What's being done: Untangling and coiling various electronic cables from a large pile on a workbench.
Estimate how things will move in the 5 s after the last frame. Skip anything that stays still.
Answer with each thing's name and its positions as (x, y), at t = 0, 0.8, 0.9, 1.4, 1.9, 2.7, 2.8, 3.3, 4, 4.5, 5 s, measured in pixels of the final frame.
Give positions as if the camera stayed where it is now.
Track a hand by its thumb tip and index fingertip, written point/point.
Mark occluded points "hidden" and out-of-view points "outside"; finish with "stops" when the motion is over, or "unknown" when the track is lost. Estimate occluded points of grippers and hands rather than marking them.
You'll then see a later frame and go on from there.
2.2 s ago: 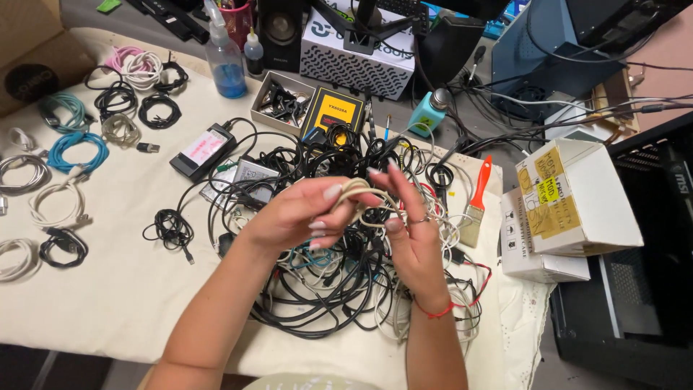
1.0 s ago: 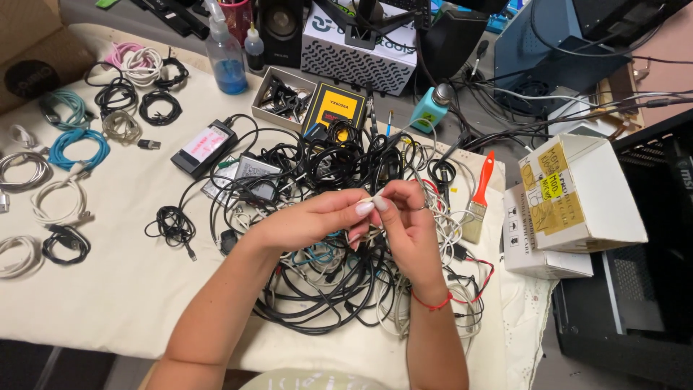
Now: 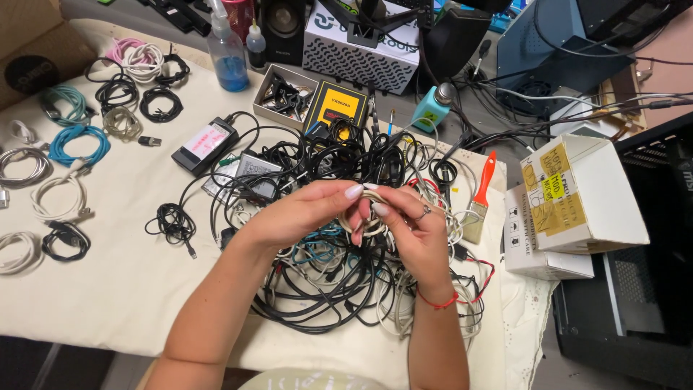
beige USB cable: (366, 208) (350, 172) (347, 165) (378, 204) (365, 177) (366, 181) (375, 199) (383, 219) (374, 177) (363, 172) (385, 194)
left hand: (357, 186)/(364, 223) (341, 172)/(363, 174) (352, 176)/(369, 166) (370, 209)/(382, 217) (353, 185)/(386, 182) (367, 200)/(366, 199) (371, 215)/(380, 214) (375, 246)/(377, 244) (364, 180)/(381, 161) (346, 161)/(359, 140) (374, 190)/(395, 174)
right hand: (377, 204)/(373, 187) (359, 223)/(359, 219) (356, 229)/(353, 217) (381, 219)/(402, 220) (385, 191)/(378, 183) (391, 227)/(395, 225) (400, 218)/(406, 216) (401, 199)/(405, 194) (426, 194)/(433, 194) (399, 207)/(406, 203) (388, 196)/(398, 198)

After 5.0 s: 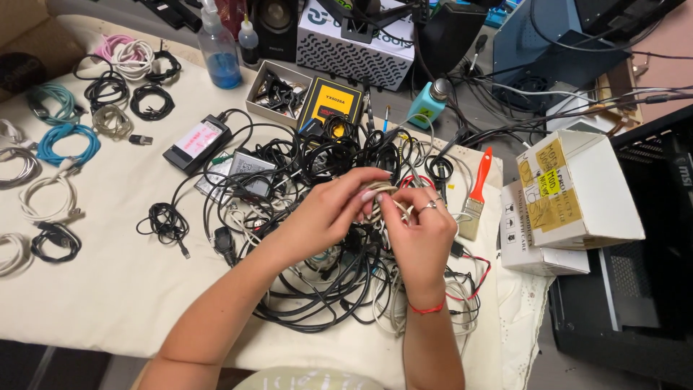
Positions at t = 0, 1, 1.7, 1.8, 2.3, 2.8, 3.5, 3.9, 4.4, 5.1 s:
beige USB cable: (380, 195) (366, 204) (299, 141) (296, 141) (273, 134) (342, 176) (357, 189) (350, 186) (360, 200) (362, 191)
left hand: (368, 192)/(390, 175) (351, 175)/(375, 161) (273, 123)/(283, 100) (272, 124)/(279, 100) (244, 115)/(254, 94) (322, 155)/(345, 141) (346, 171)/(364, 157) (345, 170)/(364, 157) (345, 169)/(363, 158) (335, 168)/(353, 156)
right hand: (383, 197)/(394, 199) (356, 213)/(374, 179) (347, 251)/(349, 253) (359, 251)/(357, 252) (439, 236)/(423, 212) (540, 197)/(542, 177) (367, 205)/(371, 203) (354, 202)/(351, 192) (371, 211)/(382, 176) (390, 194)/(380, 171)

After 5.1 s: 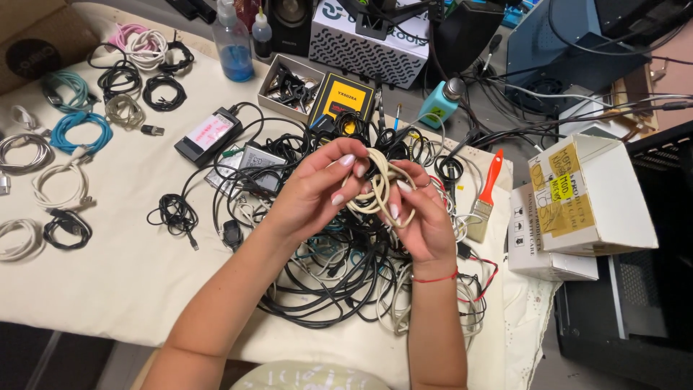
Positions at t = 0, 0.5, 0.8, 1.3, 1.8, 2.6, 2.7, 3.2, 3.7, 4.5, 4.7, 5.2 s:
beige USB cable: (375, 185) (376, 188) (378, 192) (357, 158) (384, 176) (382, 203) (379, 208) (379, 198) (362, 161) (394, 179) stops
left hand: (349, 161)/(367, 150) (352, 164)/(367, 154) (355, 166)/(375, 157) (321, 145)/(338, 129) (364, 171)/(380, 137) (382, 211)/(385, 190) (379, 210)/(381, 195) (361, 196)/(361, 181) (350, 158)/(344, 154) (380, 188)/(373, 179) (375, 179)/(372, 174) (373, 180)/(372, 180)
right hand: (402, 189)/(393, 166) (380, 206)/(384, 174) (382, 203)/(386, 181) (388, 225)/(383, 214) (402, 185)/(391, 177) (395, 196)/(390, 195) (391, 202)/(386, 199) (422, 206)/(417, 207) (433, 308)/(415, 258) (404, 198)/(401, 190) (451, 191)/(447, 172) (378, 197)/(385, 181)

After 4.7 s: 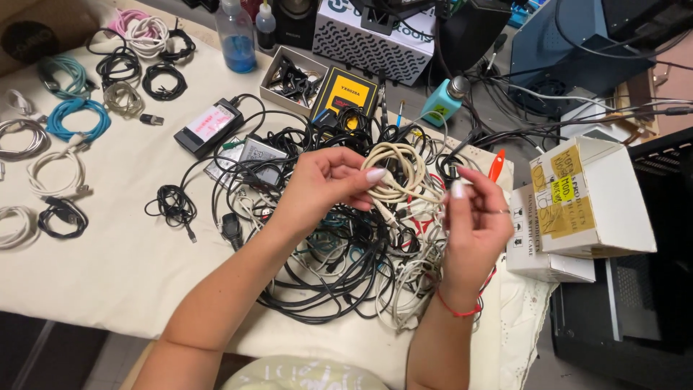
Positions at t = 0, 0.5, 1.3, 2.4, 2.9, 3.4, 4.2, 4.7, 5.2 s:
beige USB cable: (396, 174) (397, 178) (349, 128) (403, 193) (405, 204) (381, 212) (385, 218) (377, 203) (376, 200)
left hand: (380, 178)/(376, 173) (378, 179)/(376, 178) (362, 154)/(343, 141) (389, 214)/(397, 181) (388, 215)/(401, 188) (373, 193)/(387, 182) (385, 212)/(389, 189) (384, 188)/(381, 169) (373, 198)/(377, 179)
right hand: (456, 192)/(452, 173) (382, 196)/(389, 179) (379, 220)/(375, 214) (417, 192)/(448, 163) (410, 206)/(444, 180) (393, 203)/(395, 174) (405, 207)/(400, 195) (409, 202)/(405, 187) (379, 201)/(397, 186)

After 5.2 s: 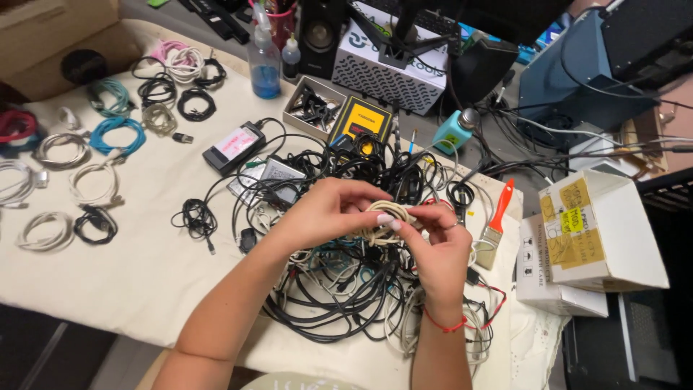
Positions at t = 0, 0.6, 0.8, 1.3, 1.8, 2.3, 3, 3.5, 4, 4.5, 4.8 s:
beige USB cable: (387, 220) (227, 182) (127, 146) (95, 115) (88, 123) stops
thick black power cord: hidden hidden hidden hidden hidden hidden hidden hidden (372, 223) (354, 216) (353, 217)
tangled pile of cables: (352, 251) (352, 251) (352, 251) (352, 251) (352, 251) (369, 237) (364, 237) (362, 240) (362, 251) (353, 251) (354, 248)
left hand: (384, 218)/(388, 201) (218, 183)/(223, 164) (126, 150)/(118, 135) (84, 124)/(77, 111) (217, 189)/(221, 182) (329, 191)/(329, 183) (325, 180)/(316, 175) (323, 206)/(318, 200) (336, 235)/(354, 236) (306, 175)/(315, 169) (312, 169)/(314, 164)
right hand: (389, 221)/(407, 209) (439, 195)/(442, 189) (442, 193)/(443, 188) (438, 193)/(439, 187) (509, 215)/(508, 204) (509, 320)/(517, 312) (479, 351)/(485, 347) (477, 349)/(483, 345) (420, 281)/(423, 267) (358, 253)/(367, 251) (386, 263)/(395, 265)

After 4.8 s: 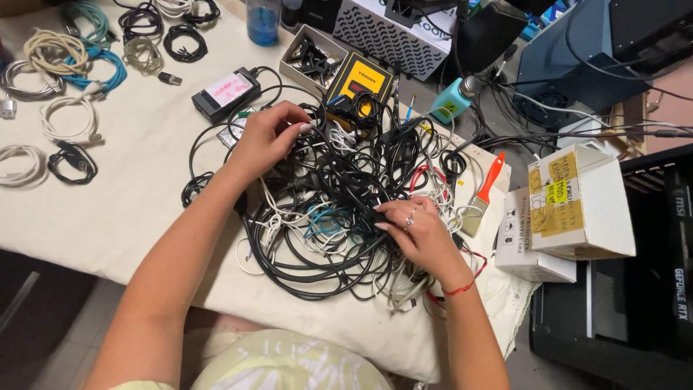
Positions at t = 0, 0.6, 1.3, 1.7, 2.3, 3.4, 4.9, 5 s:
thick black power cord: (346, 177) (350, 178) (331, 171) (322, 167) (374, 173) (374, 193) (374, 190) (385, 193)
tangled pile of cables: (346, 206) (344, 205) (346, 206) (343, 207) (356, 209) (357, 217) stops
left hand: (307, 124)/(309, 119) (337, 166)/(323, 164) (259, 96)/(270, 119) (285, 126)/(297, 133) (263, 85)/(276, 90) (355, 208)/(380, 197) (320, 194)/(340, 193) (318, 196)/(339, 193)
right hand: (377, 224)/(385, 226) (340, 217)/(351, 189) (355, 207)/(363, 201) (333, 187)/(349, 170) (426, 197)/(417, 188) (385, 204)/(383, 185) (455, 204)/(463, 217) (494, 210)/(491, 226)

